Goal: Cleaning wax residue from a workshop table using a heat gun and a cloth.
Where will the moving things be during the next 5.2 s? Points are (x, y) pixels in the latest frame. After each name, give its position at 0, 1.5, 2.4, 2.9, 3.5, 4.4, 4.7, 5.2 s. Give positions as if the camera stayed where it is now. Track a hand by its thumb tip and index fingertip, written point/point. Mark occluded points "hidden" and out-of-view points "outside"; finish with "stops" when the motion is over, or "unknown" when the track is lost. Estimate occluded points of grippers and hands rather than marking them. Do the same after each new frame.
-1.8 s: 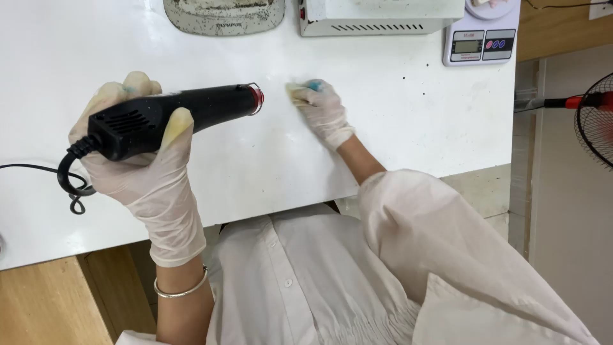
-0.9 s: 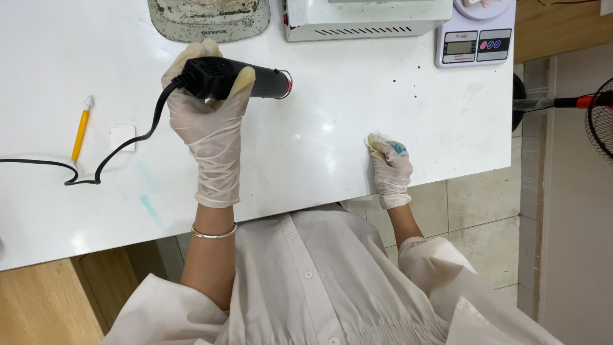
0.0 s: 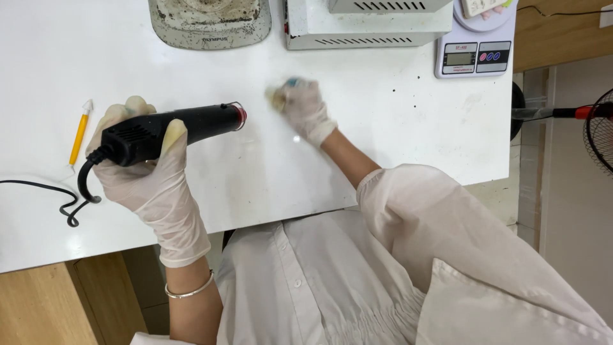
black heat gun with red nozzle: (168, 131) (139, 142) (117, 138) (183, 111) (228, 113) (278, 123) (290, 123) (265, 129)
crumpled stained white cloth: (275, 97) (293, 50) (267, 108) (365, 131) (382, 149) (382, 151) (380, 151) (364, 111)
left hand: (184, 127)/(121, 116) (162, 140)/(94, 136) (141, 136)/(71, 126) (199, 109)/(142, 92) (245, 114)/(199, 92) (294, 131)/(257, 106) (305, 132)/(269, 105) (279, 137)/(237, 119)
right hand: (277, 103)/(281, 105) (296, 50)/(296, 53) (265, 115)/(269, 115) (359, 135)/(364, 131) (374, 150)/(381, 144) (373, 153)/(380, 145) (372, 154)/(379, 144) (357, 111)/(361, 107)

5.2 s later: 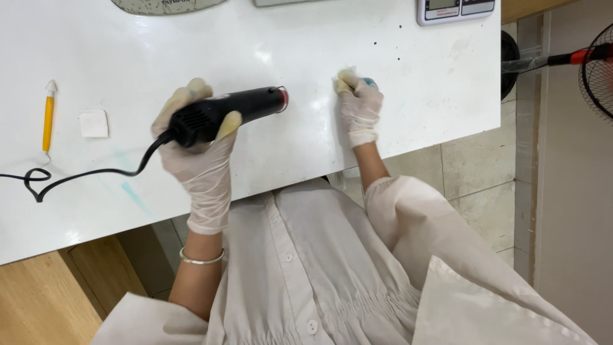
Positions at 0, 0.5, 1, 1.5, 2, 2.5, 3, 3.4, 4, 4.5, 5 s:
black heat gun with red nozzle: (225, 110) (93, 162) (59, 175) (26, 183) (35, 189) (52, 133) (75, 118) (75, 119) (131, 117) (163, 113) (165, 110)
crumpled stained white cloth: (346, 79) (307, 42) (199, 62) (222, 113) (255, 110) (334, 102) (340, 111) stops
left hand: (244, 118)/(190, 102) (110, 168)/(43, 172) (78, 185)/(2, 192) (52, 191)/outside (63, 196)/outside (84, 131)/(2, 135) (103, 115)/(30, 112) (105, 117)/(30, 114) (156, 119)/(86, 102) (187, 116)/(125, 98) (189, 115)/(126, 96)
right hand: (338, 79)/(343, 74) (299, 47)/(310, 49) (197, 74)/(208, 68) (221, 123)/(226, 115) (250, 115)/(252, 100) (323, 108)/(334, 99) (334, 117)/(343, 109) stops

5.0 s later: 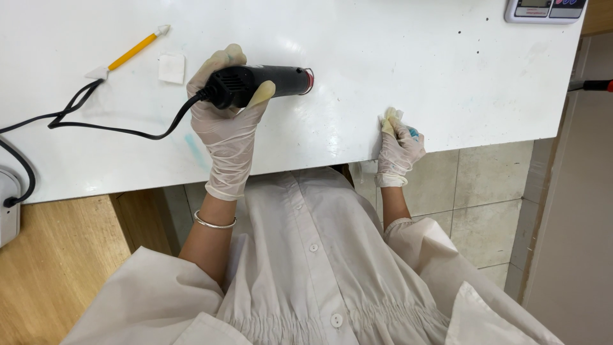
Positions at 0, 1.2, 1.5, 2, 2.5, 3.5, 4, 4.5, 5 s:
black heat gun with red nozzle: (255, 83) (141, 120) (94, 140) (55, 158) (61, 156) (174, 39) (195, 14) (105, 41) outside
crumpled stained white cloth: (391, 118) (285, 99) (245, 64) (252, 88) (249, 7) (359, 129) (365, 127) (263, 10) outside
left hand: (275, 93)/(224, 62) (152, 129)/(83, 125) (108, 148)/(34, 146) (88, 168)/outside (88, 163)/(3, 168) (202, 46)/(132, 15) (224, 22)/outside (135, 46)/(57, 30) outside
right hand: (383, 121)/(394, 116) (287, 97)/(292, 89) (244, 60)/(258, 54) (250, 98)/(250, 89) (253, 33)/(263, 26) (354, 134)/(361, 129) (361, 130)/(367, 129) (250, 10)/(255, 5) outside

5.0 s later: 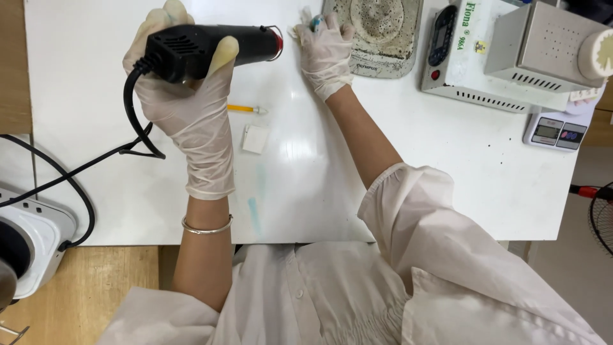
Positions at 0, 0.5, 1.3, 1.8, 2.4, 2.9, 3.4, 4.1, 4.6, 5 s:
black heat gun with red nozzle: (209, 49) (182, 32) (183, 74) (223, 111) (202, 35) outside outside outside outside outside
crumpled stained white cloth: (302, 29) (306, 38) (339, 140) (336, 151) (312, 167) (303, 159) (298, 156) (245, 50) outside outside
left hand: (236, 51)/(170, 35) (210, 32)/(132, 12) (207, 76)/(137, 62) (241, 112)/(179, 100) (215, 28)/(147, 8) outside outside outside outside outside
right hand: (303, 37)/(295, 27) (307, 39)/(318, 39) (341, 137)/(347, 133) (339, 150)/(363, 141) (318, 172)/(315, 163) (309, 163)/(311, 155) (306, 166)/(306, 153) (248, 41)/(241, 46) outside outside

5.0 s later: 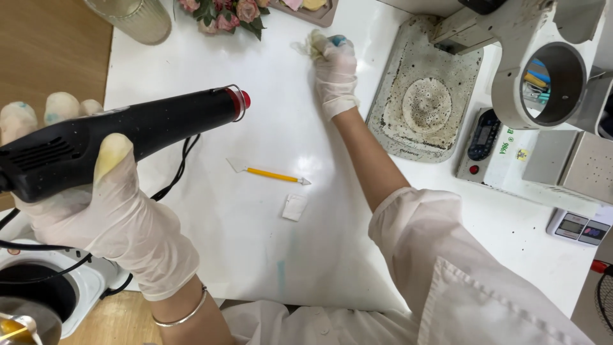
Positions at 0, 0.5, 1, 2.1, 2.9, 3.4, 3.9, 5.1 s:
black heat gun with red nozzle: (123, 134) (102, 141) (120, 189) (212, 331) (253, 252) (300, 235) (288, 258) (207, 319)
crumpled stained white cloth: (311, 44) (255, 80) (308, 124) (377, 232) (395, 228) (399, 224) (399, 221) (272, 222)
left hand: (133, 131)/(33, 117) (114, 140)/(22, 129) (141, 194)/(53, 182) (239, 338)/(187, 310) (272, 255)/(224, 231) (314, 241)/(282, 215) (302, 267)/(268, 243) (229, 319)/(181, 296)
right hand: (318, 38)/(326, 47) (254, 74)/(264, 84) (311, 119)/(310, 130) (381, 233)/(384, 228) (400, 230)/(402, 230) (402, 226)/(407, 223) (401, 224)/(407, 221) (277, 210)/(280, 217)

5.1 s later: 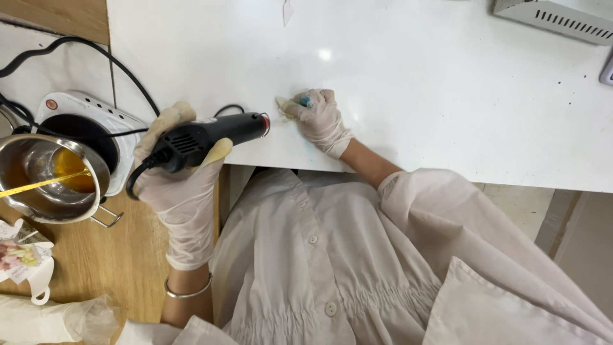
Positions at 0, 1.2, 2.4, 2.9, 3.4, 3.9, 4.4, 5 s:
black heat gun with red nozzle: (208, 138) (208, 144) (299, 148) (344, 145) (353, 129) (359, 127) (369, 131) (395, 146)
crumpled stained white cloth: (286, 107) (345, 31) (434, 173) (440, 202) (435, 205) (434, 207) stops
left hand: (229, 139)/(178, 114) (226, 149)/(173, 139) (315, 153)/(282, 131) (356, 152)/(332, 129) (367, 135)/(340, 111) (372, 135)/(341, 104) (378, 140)/(350, 108) (403, 157)/(381, 121)
right hand: (288, 93)/(293, 102) (350, 28)/(356, 33) (428, 177)/(436, 171) (441, 206)/(450, 200) (438, 209)/(446, 204) (434, 212)/(442, 207) stops

